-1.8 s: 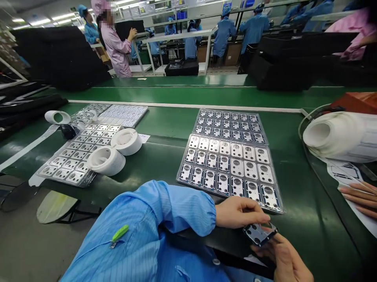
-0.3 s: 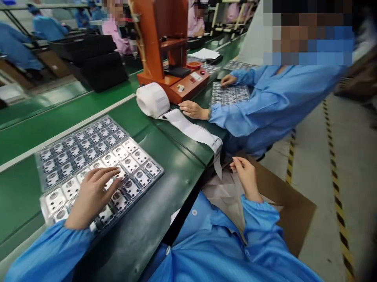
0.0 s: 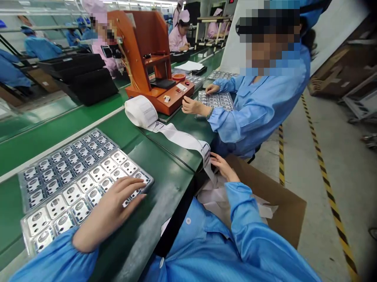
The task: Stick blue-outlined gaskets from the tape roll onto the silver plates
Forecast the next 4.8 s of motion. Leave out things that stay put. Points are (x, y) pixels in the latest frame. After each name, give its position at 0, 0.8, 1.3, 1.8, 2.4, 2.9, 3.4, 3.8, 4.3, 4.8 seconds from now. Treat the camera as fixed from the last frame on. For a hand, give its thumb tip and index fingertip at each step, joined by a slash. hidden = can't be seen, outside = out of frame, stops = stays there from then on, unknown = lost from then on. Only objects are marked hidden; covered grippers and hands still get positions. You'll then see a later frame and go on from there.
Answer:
silver plate with holes: (118, 175) (118, 175) (118, 175) (118, 175) (118, 175) (118, 175) (118, 175) (118, 175) (119, 180) (126, 202)
blue-outlined gasket: hidden (213, 149) (211, 151) (211, 150) (211, 154) (207, 168) (203, 185) (164, 196) (162, 202) (164, 188)
left hand: (143, 197)/(147, 187) (217, 160)/(207, 146) (209, 160)/(206, 149) (206, 160)/(206, 155) (207, 161)/(208, 157) (220, 179)/(212, 158) (185, 265)/(188, 238) (119, 189)/(119, 182) (124, 184)/(117, 174) (130, 201)/(133, 201)
right hand: (211, 161)/(210, 154) (218, 148)/(215, 144) (215, 151)/(214, 148) (217, 149)/(215, 147) (221, 152)/(221, 153) (246, 175)/(243, 173) (208, 187)/(211, 181) (167, 204)/(170, 199) (165, 206)/(166, 205) (176, 189)/(172, 189)

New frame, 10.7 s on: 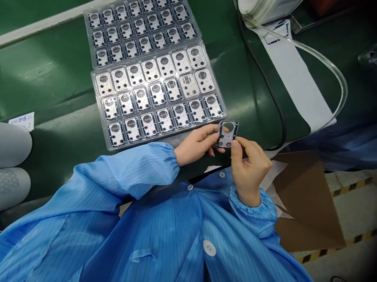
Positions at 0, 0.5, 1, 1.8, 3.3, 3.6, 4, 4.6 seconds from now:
silver plate with holes: (227, 134) (229, 137) (229, 138) (225, 145) (231, 142) (231, 142) (232, 141) (229, 146)
blue-outlined gasket: (227, 134) (229, 137) (229, 138) (225, 145) (231, 142) (231, 142) (232, 141) (229, 146)
left hand: (226, 134)/(230, 132) (225, 137)/(231, 135) (226, 136)/(232, 135) (225, 142)/(233, 141) (224, 142)/(235, 138) (225, 142)/(234, 139) (227, 141)/(234, 138) (232, 137)/(219, 150)
right hand: (234, 143)/(231, 140) (233, 141)/(229, 149) (232, 141)/(230, 138) (234, 137)/(227, 127) (235, 138)/(236, 141) (240, 138)/(236, 142) (241, 136)/(238, 141) (237, 140)/(234, 145)

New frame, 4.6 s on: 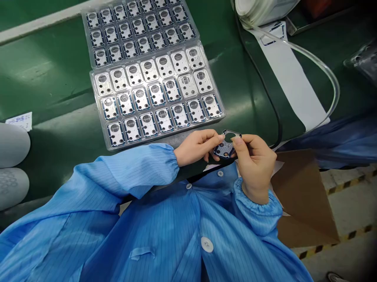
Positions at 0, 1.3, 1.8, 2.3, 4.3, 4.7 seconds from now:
silver plate with holes: (227, 145) (182, 81) (189, 82) stops
blue-outlined gasket: (227, 145) (182, 81) (189, 82) stops
blue-outlined gasket: hidden hidden hidden (347, 120) (305, 157) (272, 145)
white gasket tape strip: (292, 78) (292, 78) (284, 86) (314, 79) (303, 82) (303, 82)
left hand: (230, 136)/(218, 149) (187, 86)/(185, 79) (238, 111)/(231, 106) (344, 148)/(338, 112) (247, 119)/(241, 112) (199, 89)/(193, 69)
right hand: (235, 139)/(232, 144) (295, 157)/(273, 155) (310, 127)/(294, 130) (374, 122)/outside (305, 165)/(314, 164) (274, 160)/(280, 158)

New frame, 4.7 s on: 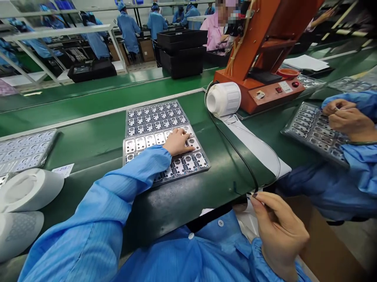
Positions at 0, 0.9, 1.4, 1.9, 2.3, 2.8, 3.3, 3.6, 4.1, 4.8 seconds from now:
silver plate with holes: (192, 143) (195, 140) (210, 181) stops
blue-outlined gasket: (245, 188) (232, 178) (227, 180) (216, 184) (215, 183) stops
left hand: (194, 148)/(189, 137) (194, 144)/(194, 135) (213, 181)/(210, 180) (213, 182)/(214, 183) stops
right hand: (250, 200)/(250, 197) (235, 188)/(236, 186) (230, 187)/(231, 186) (219, 193)/(219, 192) (219, 193)/(219, 192) (219, 192)/(218, 192) (220, 192)/(218, 192) (220, 192)/(218, 193) (220, 194)/(216, 191) (225, 200)/(217, 188)

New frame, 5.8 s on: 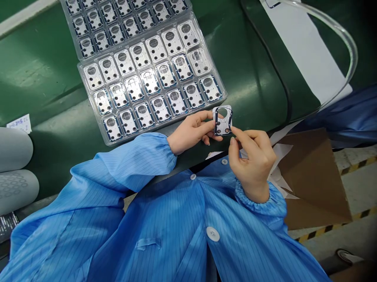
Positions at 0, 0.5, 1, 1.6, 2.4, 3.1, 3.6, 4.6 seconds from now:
silver plate with holes: (222, 120) (222, 118) (224, 122) (225, 124) (225, 124) (225, 128) (223, 129) (217, 145)
blue-outlined gasket: (222, 121) (222, 119) (224, 122) (225, 124) (225, 124) (225, 128) (223, 129) (217, 145)
left hand: (222, 122)/(224, 121) (223, 120)/(224, 118) (226, 123)/(226, 122) (226, 125)/(227, 123) (228, 129)/(227, 121) (224, 117)/(229, 119) (221, 114)/(222, 124) (223, 127)/(223, 134)
right hand: (234, 141)/(228, 128) (234, 139)/(233, 123) (240, 133)/(239, 122) (233, 127)/(228, 133) (233, 127)/(228, 134) (232, 131)/(228, 137) (230, 132)/(227, 138) (229, 134)/(226, 139)

